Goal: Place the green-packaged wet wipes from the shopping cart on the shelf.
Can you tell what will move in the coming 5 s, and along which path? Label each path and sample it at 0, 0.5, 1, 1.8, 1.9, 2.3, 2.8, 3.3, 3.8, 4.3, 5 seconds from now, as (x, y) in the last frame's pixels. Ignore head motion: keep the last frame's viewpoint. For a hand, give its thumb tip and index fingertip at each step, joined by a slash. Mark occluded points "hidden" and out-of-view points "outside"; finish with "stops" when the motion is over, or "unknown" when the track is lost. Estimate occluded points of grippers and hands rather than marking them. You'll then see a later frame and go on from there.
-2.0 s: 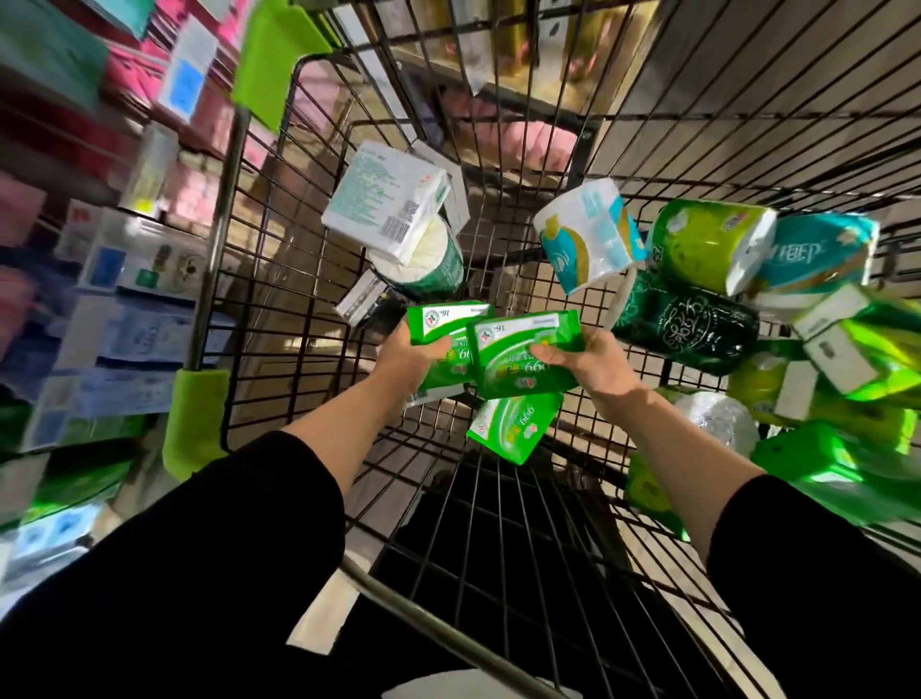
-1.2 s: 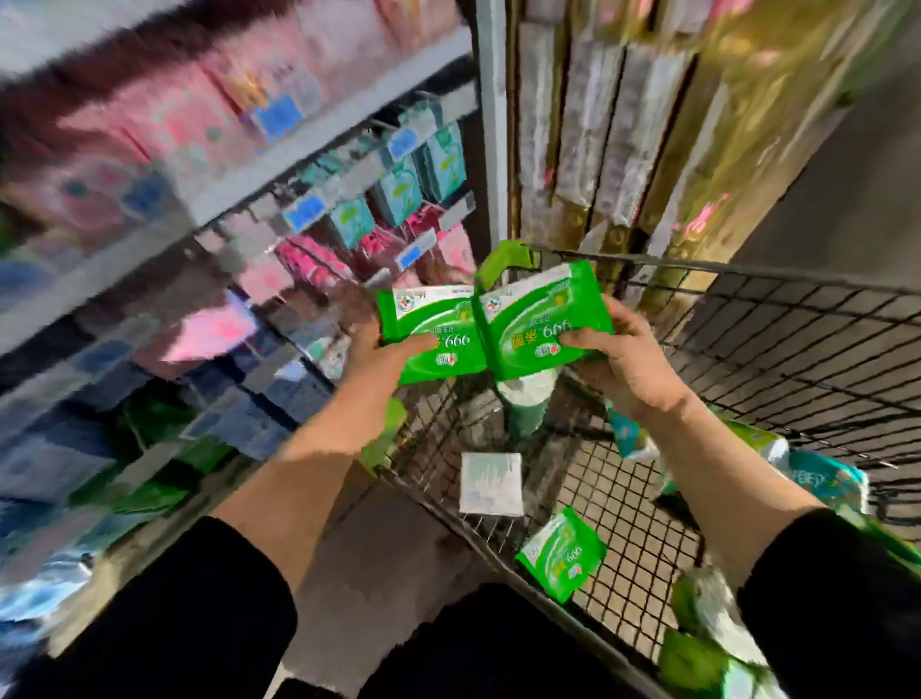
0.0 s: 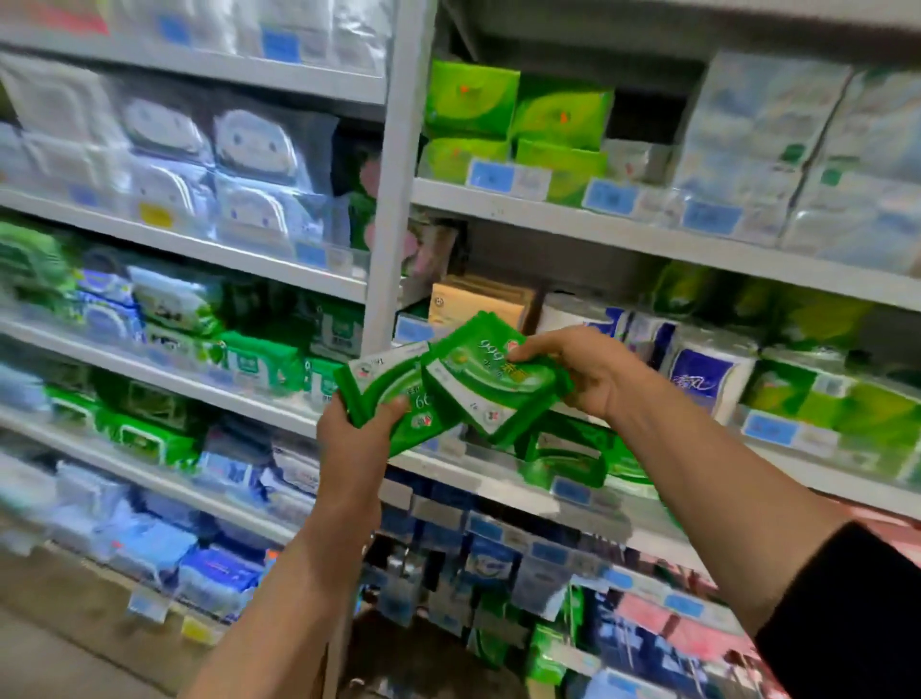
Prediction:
green wet wipes pack: (494, 378) (517, 197) (585, 435) (636, 474) (619, 467) (644, 465) (644, 475) (634, 468) (642, 466) (650, 455) hidden
green wet wipes pack: (399, 396) (411, 256) (453, 420) (528, 485) (522, 482) (534, 483) (565, 489) (578, 494) (586, 495) (629, 493) (658, 471)
left hand: (402, 397)/(382, 380) (412, 264)/(398, 247) (458, 424)/(456, 407) (523, 487)/(515, 470) (518, 485)/(510, 468) (528, 487)/(522, 469) (560, 492)/(552, 472) (574, 498)/(565, 477) (582, 499)/(570, 477) (619, 500)/(617, 477) (564, 527)/(578, 466)
right hand: (509, 363)/(503, 355) (526, 169)/(525, 154) (589, 415)/(596, 404) (654, 482)/(652, 452) (635, 473)/(634, 446) (654, 478)/(651, 446) (654, 497)/(660, 466) (653, 484)/(683, 465) (655, 494)/(659, 483) (644, 502)/(660, 471) (673, 484)/(688, 458)

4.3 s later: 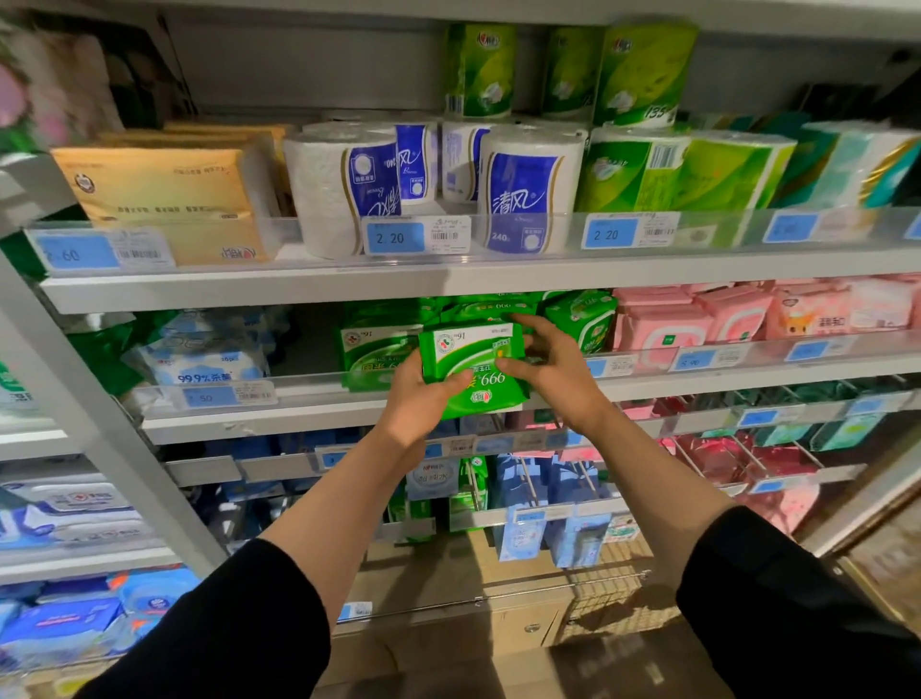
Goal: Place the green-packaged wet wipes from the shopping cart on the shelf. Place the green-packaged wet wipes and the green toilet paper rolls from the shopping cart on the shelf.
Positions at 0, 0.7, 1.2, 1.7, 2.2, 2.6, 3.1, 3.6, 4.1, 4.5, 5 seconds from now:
green wet wipes pack: (475, 368) (504, 329) (482, 345) (479, 333) stops
green wet wipes pack: hidden hidden hidden outside outside outside outside outside outside outside (804, 504)
left hand: (468, 377)/(462, 349) (425, 423)/(418, 350) (428, 442)/(417, 360) (598, 558)/(610, 483) outside outside outside outside outside outside (800, 503)/(788, 460)
right hand: (497, 366)/(508, 322) (524, 333)/(533, 298) (518, 343)/(518, 306) (736, 560)/(748, 515) outside outside outside outside outside outside outside

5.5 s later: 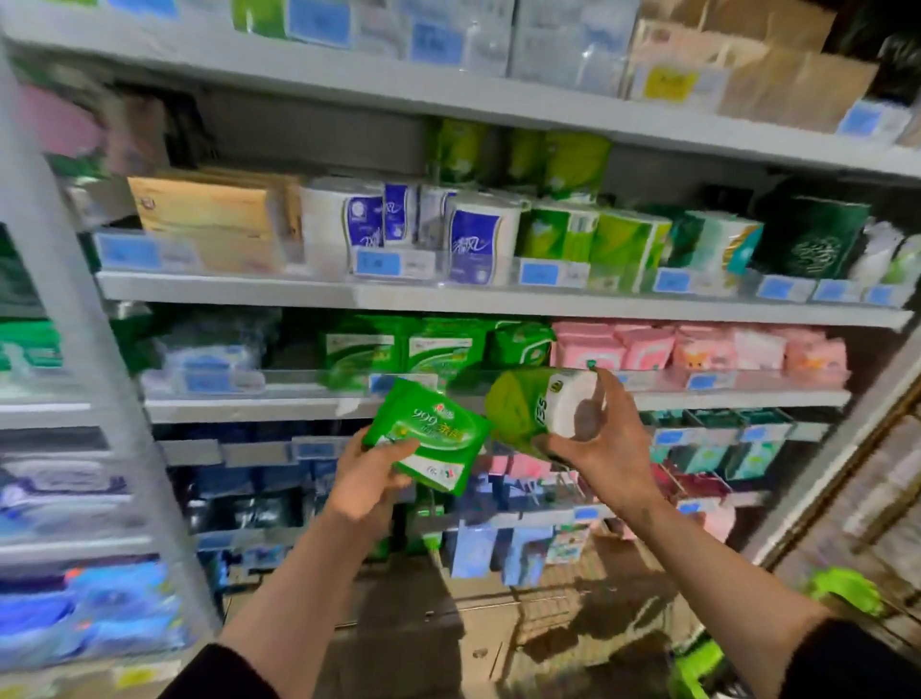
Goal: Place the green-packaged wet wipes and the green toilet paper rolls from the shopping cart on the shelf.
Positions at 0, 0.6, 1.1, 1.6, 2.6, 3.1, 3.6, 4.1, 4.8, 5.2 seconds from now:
green wet wipes pack: (427, 435) (407, 375) (437, 370) (343, 353) (355, 362) (348, 354) (360, 345) (369, 349) (363, 355) (363, 355)
green toilet paper roll: (544, 411) (516, 380) (539, 372) (493, 383) (467, 284) (461, 306) (463, 345) (473, 349) (563, 291) (629, 217)
left hand: (415, 446)/(406, 433) (396, 389)/(374, 370) (430, 384)/(413, 359) (341, 373)/(321, 345) (345, 380)/(324, 355) (336, 370)/(322, 350) (349, 347)/(329, 343) (351, 362)/(327, 356) (578, 350)/(525, 250) (626, 256)/(581, 180)
right hand: (534, 439)/(589, 368) (506, 409)/(552, 344) (536, 397)/(569, 345) (487, 415)/(519, 355) (462, 309)/(518, 242) (450, 316)/(515, 245) (456, 364)/(501, 296) (467, 361)/(515, 303) (550, 287)/(611, 247) (615, 232)/(646, 209)

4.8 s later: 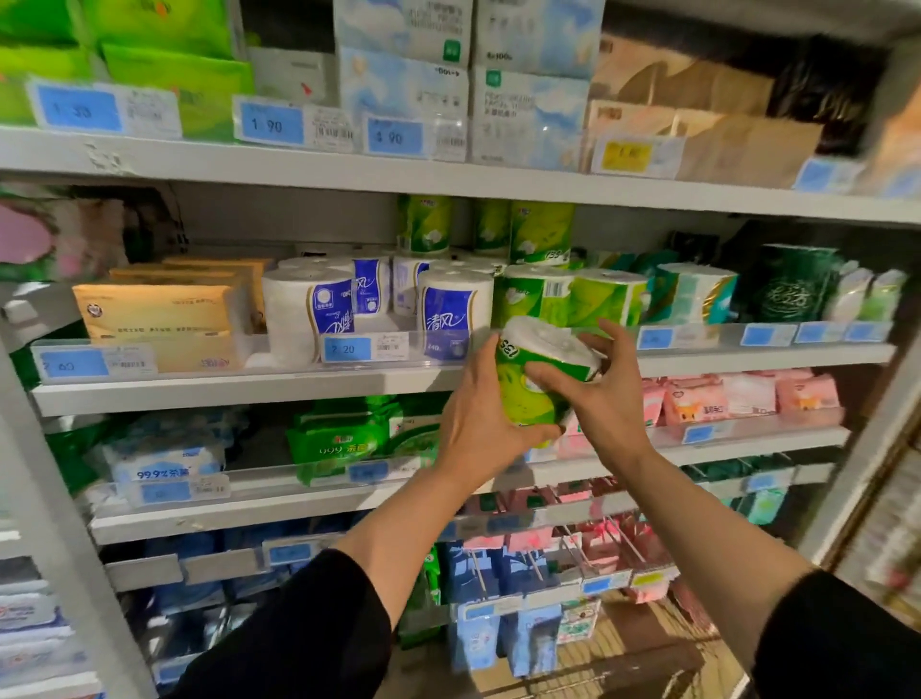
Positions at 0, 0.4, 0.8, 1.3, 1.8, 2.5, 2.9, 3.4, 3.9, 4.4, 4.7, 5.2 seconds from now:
green toilet paper roll: (543, 372) (600, 290) (563, 290) (555, 287) (611, 258) (554, 248) (548, 250) (557, 256) (550, 286) (589, 286) (584, 299) (590, 309)
left hand: (566, 431)/(499, 328) (604, 329)/(550, 253) (511, 364)/(503, 311) (503, 375)/(497, 323) (520, 368)/(515, 308) (539, 372)/(525, 310) (538, 374)/(523, 313) (533, 384)/(510, 317) (528, 399)/(501, 335) (528, 392)/(513, 326) (529, 393)/(513, 328) (650, 482)/(657, 434)
right hand: (528, 369)/(588, 319) (590, 303)/(619, 277) (543, 296)/(581, 270) (535, 298)/(576, 272) (571, 279)/(630, 252) (521, 268)/(581, 228) (517, 274)/(571, 252) (534, 273)/(577, 267) (525, 306)/(576, 307) (568, 304)/(624, 301) (580, 305)/(617, 271) (705, 444)/(727, 417)

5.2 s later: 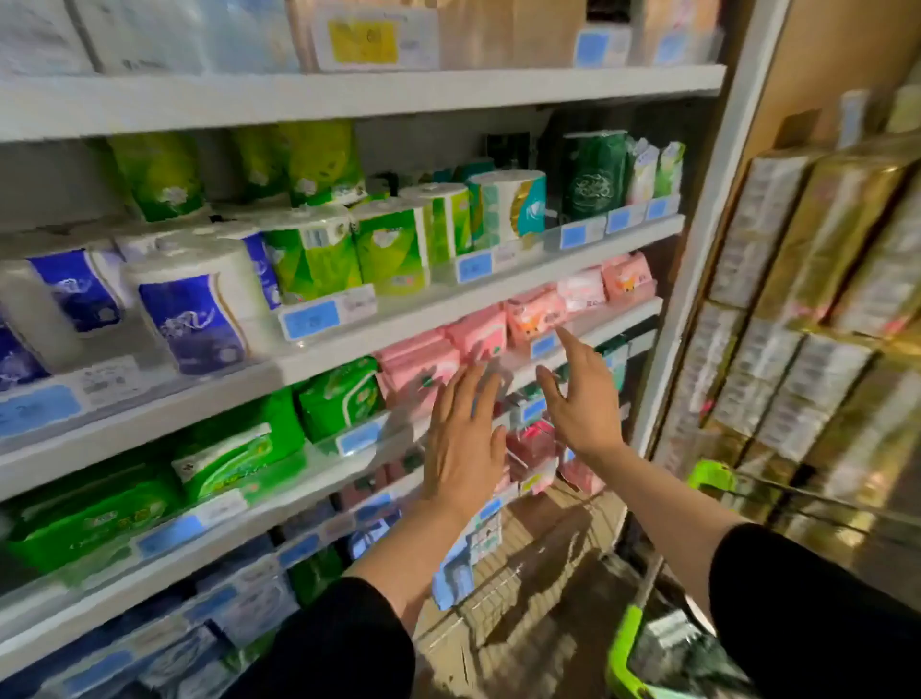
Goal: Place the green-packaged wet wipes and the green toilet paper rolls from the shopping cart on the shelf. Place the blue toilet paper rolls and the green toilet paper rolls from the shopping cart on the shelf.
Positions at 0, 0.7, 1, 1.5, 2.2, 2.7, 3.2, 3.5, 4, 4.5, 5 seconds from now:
white and teal toilet paper roll: hidden (895, 678) (875, 681) outside outside (814, 604) (627, 490) (453, 455) (473, 242) (525, 191) (511, 187)
green toilet paper roll: hidden outside outside outside outside (914, 641) (738, 460) (583, 389) (590, 247) (626, 226) (604, 212)
left hand: (497, 426)/(493, 373) (734, 669)/(722, 622) outside/(765, 673) outside/(821, 666) outside/(787, 643) (838, 601)/(751, 544) (672, 478)/(577, 427) (483, 441)/(398, 389) (513, 247)/(432, 173) (555, 179)/(500, 142) (545, 171)/(486, 154)
right hand: (540, 367)/(556, 332) outside outside outside outside outside (755, 448)/(773, 397) (576, 376)/(627, 314) (593, 214)/(655, 198) (622, 199)/(678, 193) (600, 189)/(656, 181)

